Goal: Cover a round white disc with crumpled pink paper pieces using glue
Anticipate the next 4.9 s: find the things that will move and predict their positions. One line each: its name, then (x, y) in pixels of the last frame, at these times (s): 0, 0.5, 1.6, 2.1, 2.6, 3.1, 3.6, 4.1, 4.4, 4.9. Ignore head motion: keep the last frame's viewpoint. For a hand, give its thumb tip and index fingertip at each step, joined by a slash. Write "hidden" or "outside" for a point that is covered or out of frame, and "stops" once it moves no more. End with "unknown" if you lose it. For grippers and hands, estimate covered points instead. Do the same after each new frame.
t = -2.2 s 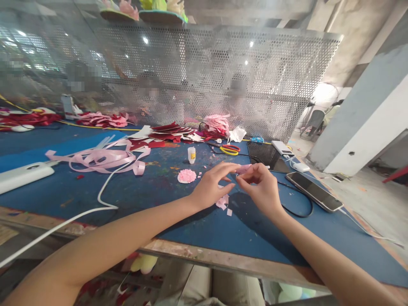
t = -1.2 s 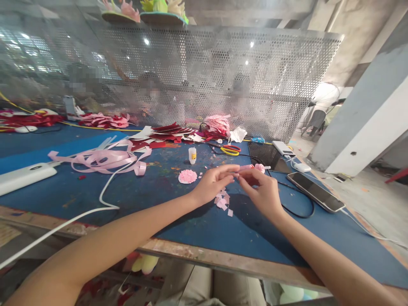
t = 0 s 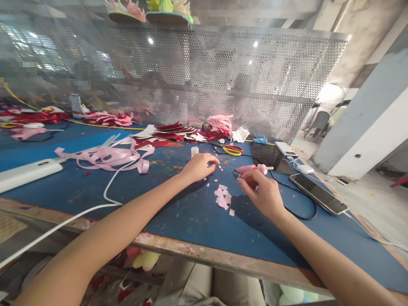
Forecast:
flat pink paper square: (232, 212) (232, 212) (232, 212) (231, 212) (235, 191) stops
left hand: (214, 164)/(220, 166) (238, 176)/(237, 176) (232, 160)/(240, 181) (235, 166)/(234, 179) (242, 180)/(240, 188) (241, 180)/(241, 182) (232, 164)/(231, 164) (232, 166)/(233, 168) (235, 169)/(226, 174) (235, 169)/(228, 174)
right hand: (241, 180)/(242, 180) (237, 184)/(235, 179) (241, 182)/(239, 190) (233, 206)/(234, 211) (242, 185)/(242, 188) (235, 186)/(237, 189) (234, 191)/(245, 200) (237, 186)/(241, 191) (239, 184)/(242, 189) (266, 162)/(238, 172)

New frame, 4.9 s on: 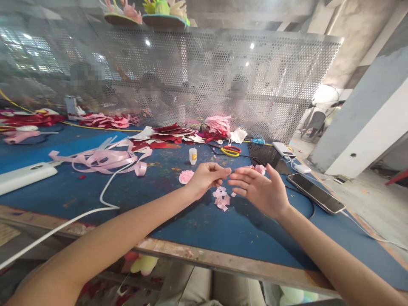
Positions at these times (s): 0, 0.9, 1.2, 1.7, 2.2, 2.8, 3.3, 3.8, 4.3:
left hand: (233, 171)/(226, 176) (231, 171)/(229, 167) (229, 170)/(225, 166) (226, 167)/(211, 163) (233, 175)/(224, 169) (232, 173)/(228, 173) (233, 173)/(225, 170) (233, 173)/(227, 171) (231, 173)/(232, 173)
right hand: (263, 163)/(236, 173) (261, 163)/(229, 172) (253, 172)/(225, 172) (227, 204)/(226, 170) (251, 171)/(231, 179) (256, 165)/(232, 178) stops

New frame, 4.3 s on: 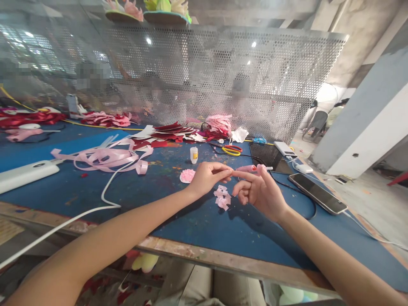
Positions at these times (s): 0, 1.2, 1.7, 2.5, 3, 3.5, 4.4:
left hand: (233, 172)/(234, 173) (229, 166)/(230, 170) (241, 178)/(243, 182) (238, 176)/(235, 179) (241, 188)/(235, 185) (258, 255)/(271, 231) (221, 159)/(248, 168)
right hand: (258, 164)/(231, 177) (229, 196)/(230, 202) (240, 182)/(240, 184) (241, 181)/(245, 198) (251, 176)/(248, 191) (257, 171)/(250, 183) (239, 183)/(239, 189)

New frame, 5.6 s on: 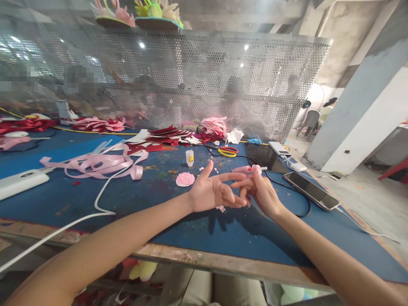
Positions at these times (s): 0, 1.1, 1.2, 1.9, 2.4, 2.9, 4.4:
small crumpled pink paper piece: hidden hidden hidden hidden (219, 189) (221, 176) (219, 174)
left hand: (213, 161)/(245, 177) (210, 162)/(245, 184) (210, 162)/(245, 182) (222, 171)/(225, 171) (223, 189)/(219, 191) (221, 176)/(221, 175) (221, 170)/(219, 169)
right hand: (255, 168)/(235, 191) (244, 172)/(240, 191) (245, 172)/(240, 190) (278, 171)/(274, 164) (281, 158)/(288, 150) (264, 186)/(255, 177) (240, 182)/(252, 187)

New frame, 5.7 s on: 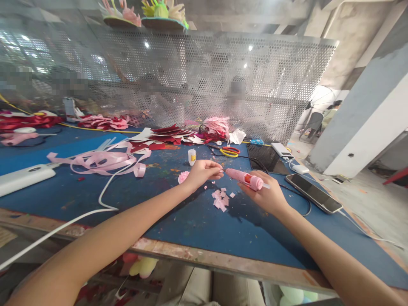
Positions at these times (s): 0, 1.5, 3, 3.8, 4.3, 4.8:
pink hot glue gun: (247, 178) (251, 170) stops
small crumpled pink paper piece: (221, 173) (234, 186) stops
left hand: (223, 170)/(222, 169) (236, 185)/(234, 184) (231, 188)/(230, 175) (232, 190)/(229, 180) stops
right hand: (240, 183)/(251, 189) (238, 187)/(235, 188) (240, 189)/(238, 192) (238, 189)/(237, 192) (239, 189)/(237, 193) (240, 191)/(239, 194)

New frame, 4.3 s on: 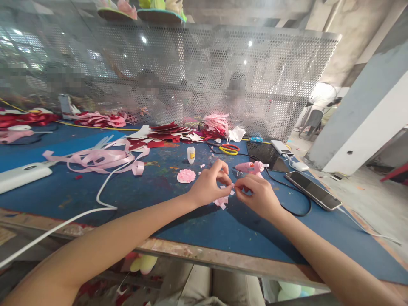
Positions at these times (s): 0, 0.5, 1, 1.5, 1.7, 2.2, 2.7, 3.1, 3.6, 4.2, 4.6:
small crumpled pink paper piece: (233, 186) (234, 186) (234, 187) (234, 188) (234, 188) (224, 168) (211, 153) hidden hidden hidden hidden
left hand: (231, 188)/(226, 176) (234, 189)/(228, 176) (235, 187)/(230, 176) (234, 191)/(229, 179) (234, 190)/(228, 177) (226, 170)/(219, 163) (212, 153)/(203, 147) (204, 146)/(198, 139) (215, 156)/(209, 165) (225, 188)/(224, 188) (224, 187)/(225, 185)
right hand: (239, 186)/(236, 191) (239, 189)/(239, 192) (239, 189)/(238, 192) (239, 191)/(238, 194) (239, 191)/(238, 194) (235, 189)/(232, 179) (236, 190)/(233, 187) (235, 191)/(232, 191) (234, 192)/(231, 194) (268, 168)/(279, 160) (281, 154)/(287, 154)

